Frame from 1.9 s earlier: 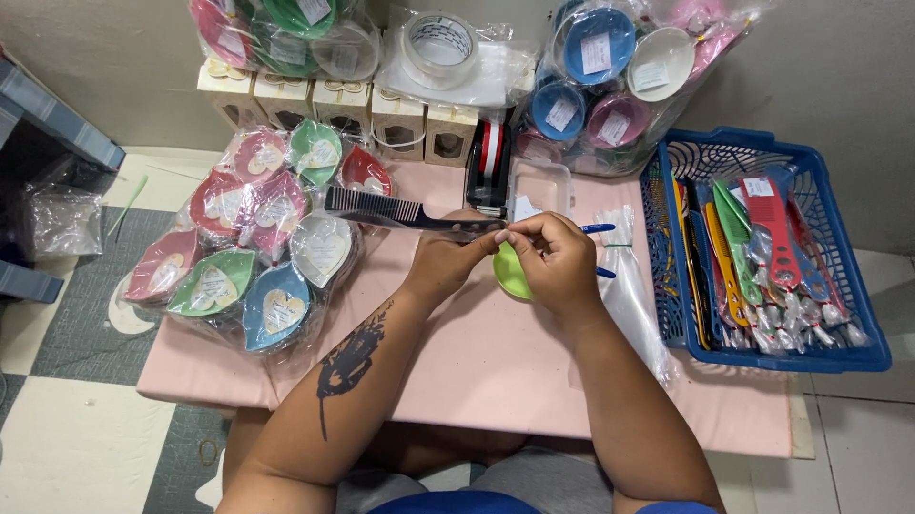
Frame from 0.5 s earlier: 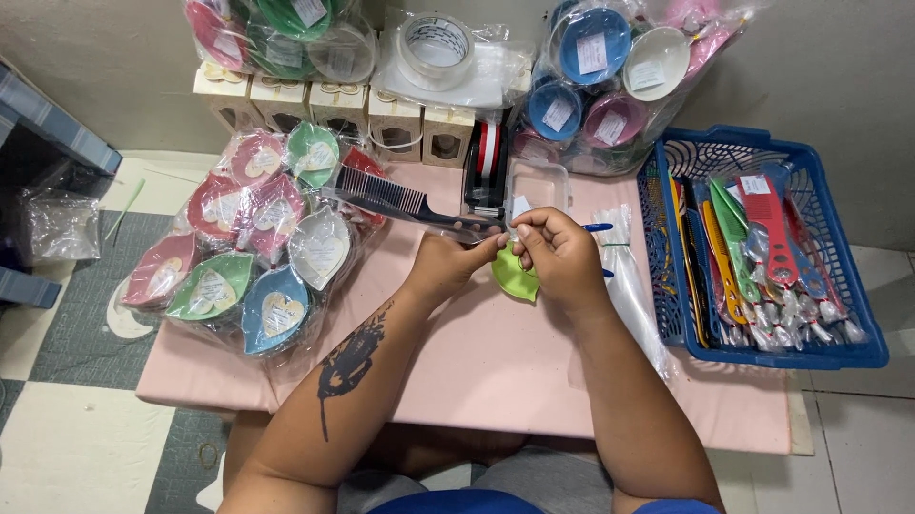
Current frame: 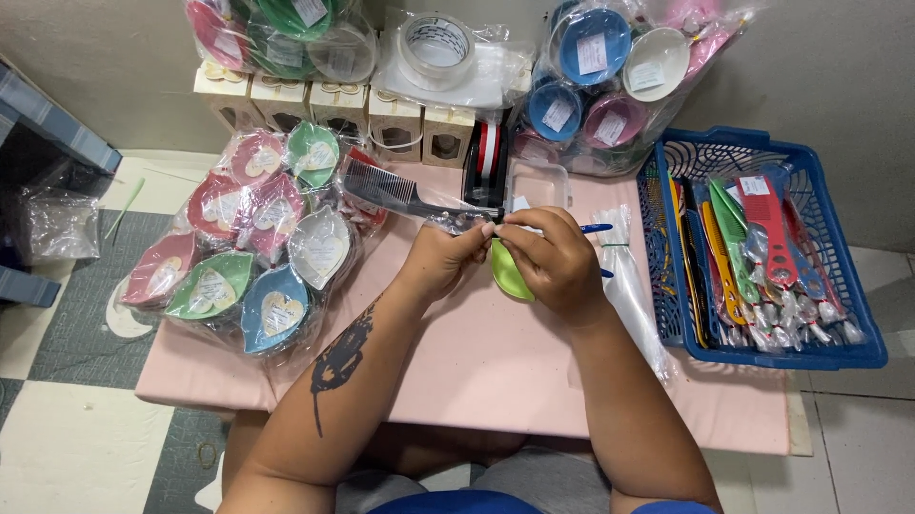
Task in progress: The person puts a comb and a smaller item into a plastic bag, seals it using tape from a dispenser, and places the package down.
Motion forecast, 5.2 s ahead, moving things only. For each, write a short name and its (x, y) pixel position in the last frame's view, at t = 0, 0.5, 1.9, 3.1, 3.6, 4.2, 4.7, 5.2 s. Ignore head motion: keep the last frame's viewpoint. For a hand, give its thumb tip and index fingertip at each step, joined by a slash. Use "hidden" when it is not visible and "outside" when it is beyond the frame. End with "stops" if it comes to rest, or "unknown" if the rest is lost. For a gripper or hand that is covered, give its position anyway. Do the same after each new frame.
black comb in clear plastic bag: (417, 204) (418, 206) (447, 212) (442, 249) stops
blue-handled wire cutters: (593, 237) (593, 237) (567, 249) (568, 248) (574, 236) (565, 252) (561, 255) (560, 259)
left hand: (495, 229)/(489, 234) (501, 237)/(491, 242) (503, 285)/(490, 291) (532, 275)/(539, 274) (516, 247)/(524, 238) (514, 238)/(521, 224) (518, 244)/(528, 223) (521, 249)/(533, 227)
right hand: (503, 235)/(497, 231) (514, 230)/(514, 232) (566, 248)/(566, 236) (557, 264)/(566, 223) (563, 241)/(570, 212) (548, 259)/(559, 227) (545, 263)/(555, 230) (546, 270)/(552, 240)

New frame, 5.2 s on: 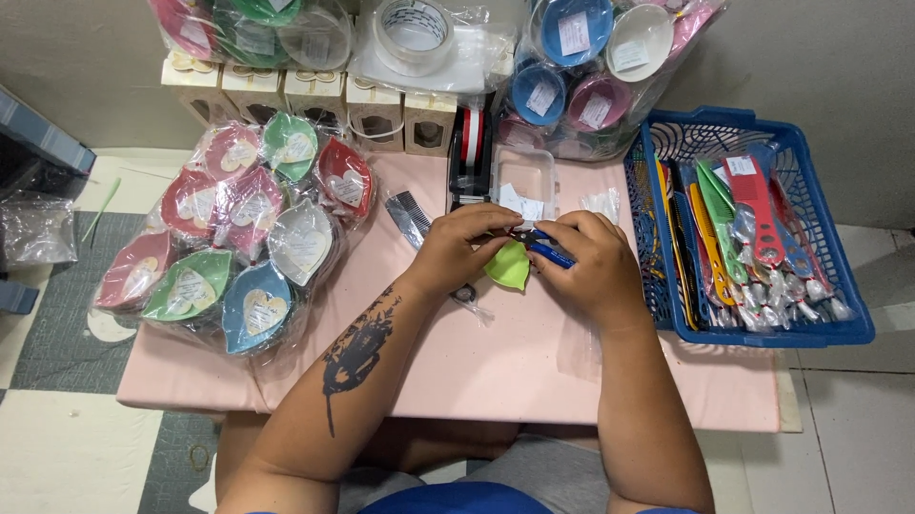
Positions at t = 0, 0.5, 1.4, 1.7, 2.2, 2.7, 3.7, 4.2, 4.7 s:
left hand: (507, 236)/(518, 214) (509, 240)/(521, 215) (511, 241)/(523, 223) (510, 245)/(524, 225) (512, 247)/(525, 226) stops
right hand: (533, 257)/(538, 226) (533, 252)/(537, 231) (535, 252)/(537, 232) (536, 254)/(535, 233) (535, 257)/(535, 234) (533, 256)/(534, 233) (531, 244)/(552, 245) (529, 234)/(557, 254) (534, 236)/(557, 259)

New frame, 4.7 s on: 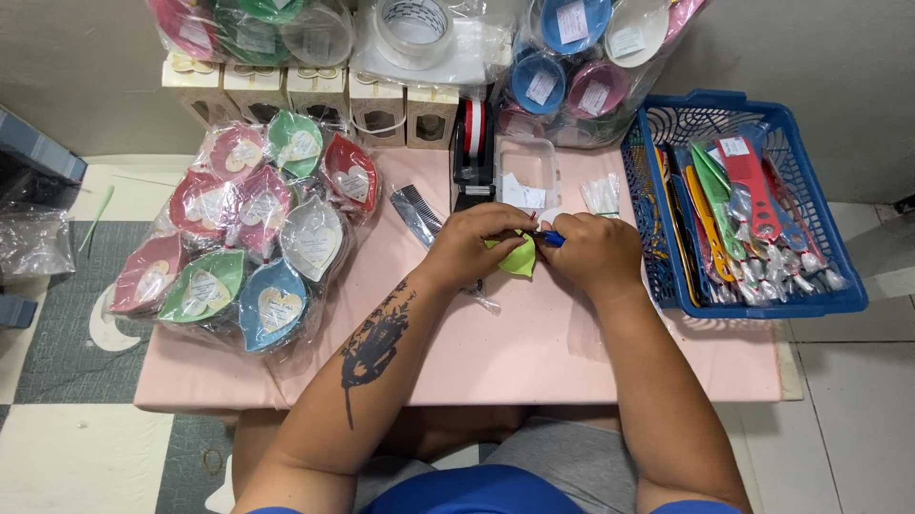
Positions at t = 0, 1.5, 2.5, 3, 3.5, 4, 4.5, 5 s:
blue-handled wire cutters: (550, 238) (550, 238) (545, 241) (541, 245) (541, 244) (538, 244) (550, 233) (550, 217)
left hand: (523, 240)/(536, 219) (521, 242)/(532, 218) (519, 234)/(520, 234) (515, 235)/(511, 240) (514, 237)/(512, 241) (511, 235)/(506, 240) (505, 215)/(503, 218) (508, 216)/(509, 218)
right hand: (541, 222)/(564, 243) (544, 228)/(563, 240) (548, 235)/(559, 234) (547, 248)/(557, 234) (545, 250)/(557, 234) (543, 241)/(554, 233) (539, 241)/(560, 223) (542, 223)/(549, 200)

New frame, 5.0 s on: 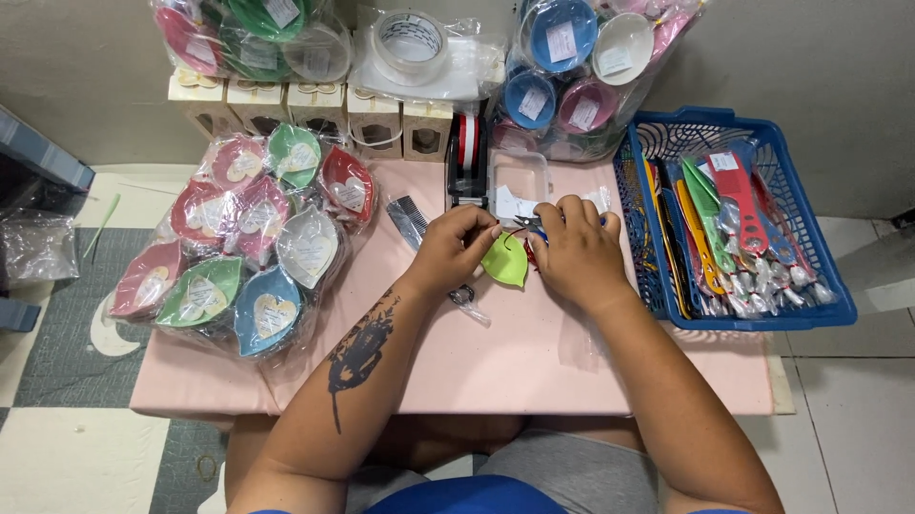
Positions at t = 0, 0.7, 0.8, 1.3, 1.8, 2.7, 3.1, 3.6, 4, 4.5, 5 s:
black comb in clear plastic bag: (419, 243) (419, 243) (419, 243) (419, 243) (419, 243) (435, 248) (408, 251) (442, 284) (439, 316) stops
red twist tie: (508, 238) (506, 235) (505, 236) (504, 238) (510, 237) (509, 234) (495, 264) (497, 261) (497, 271) stops
left hand: (498, 227)/(499, 229) (498, 226)/(502, 218) (496, 221)/(500, 212) (493, 229)/(489, 205) (450, 265)/(467, 248) (457, 285)/(448, 248) (439, 251)/(434, 244) (476, 253)/(456, 263) (489, 294)/(465, 297) (486, 276)/(486, 270) (482, 275)/(485, 261)
right hand: (532, 234)/(540, 212) (516, 222)/(514, 203) (509, 221)/(501, 212) (508, 223)/(502, 225) (518, 219)/(516, 223) (513, 253)/(512, 256) (508, 259)/(507, 261) (500, 244)/(498, 208) (497, 266)/(496, 243) (496, 263)/(493, 252) (499, 271)/(490, 260)

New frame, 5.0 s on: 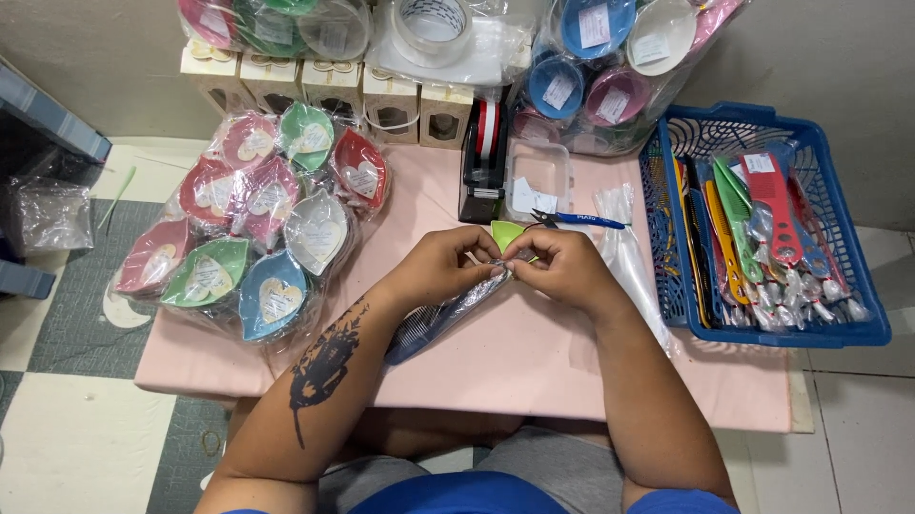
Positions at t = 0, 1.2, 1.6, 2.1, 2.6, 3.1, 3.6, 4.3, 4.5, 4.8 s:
left hand: (496, 271)/(499, 256) (494, 279)/(497, 258) (495, 276)/(495, 266) (492, 265)/(495, 269) (493, 278)/(491, 283) (491, 266)/(490, 271) (485, 266)/(485, 268) (485, 267)/(489, 265) (488, 259)/(493, 267) (491, 254)/(504, 287)
right hand: (513, 268)/(505, 256) (512, 267)/(500, 249) (508, 262)/(505, 253) (506, 261)/(505, 256) (503, 289)/(499, 281) (503, 271)/(499, 270) (503, 264)/(497, 260) (506, 259)/(499, 253) (510, 255)/(505, 252) (510, 254)/(508, 253)

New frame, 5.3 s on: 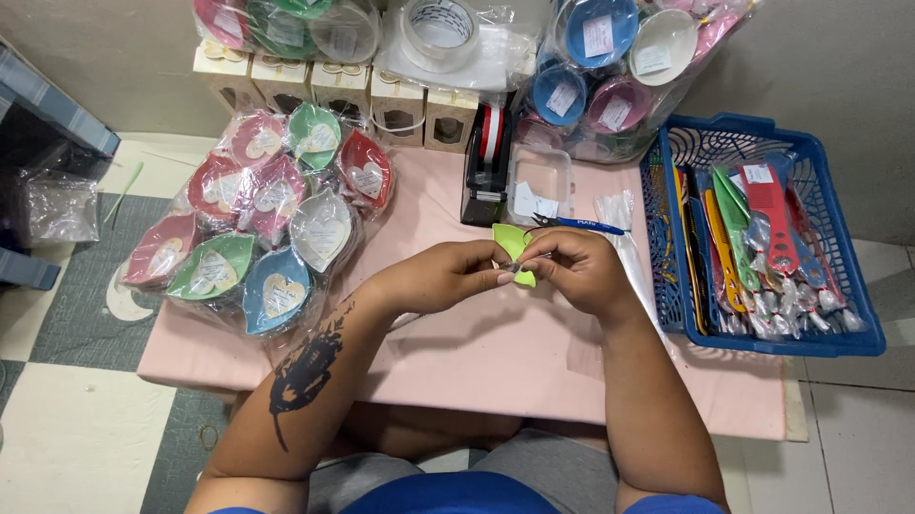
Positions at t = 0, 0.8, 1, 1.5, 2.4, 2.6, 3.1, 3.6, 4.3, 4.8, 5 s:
black comb in clear plastic bag: (450, 290) (408, 245) (405, 241) (401, 238) (480, 261) (439, 304) (454, 316) (443, 301) stops
left hand: (506, 275)/(509, 275) (495, 235)/(497, 241) (491, 243)/(490, 238) (508, 249)/(501, 231) (510, 272)/(509, 238) (504, 275)/(501, 266) (512, 266)/(509, 266) (482, 238)/(484, 240) stops
right hand: (526, 260)/(524, 259) (520, 243)/(517, 234) (518, 247)/(514, 247) (521, 246)/(521, 246) (518, 255)/(515, 256) (514, 260)/(509, 259) (519, 247)/(511, 245) (519, 257)/(518, 253) (513, 286)/(514, 281) (519, 281)/(520, 276) (524, 278)/(520, 274)

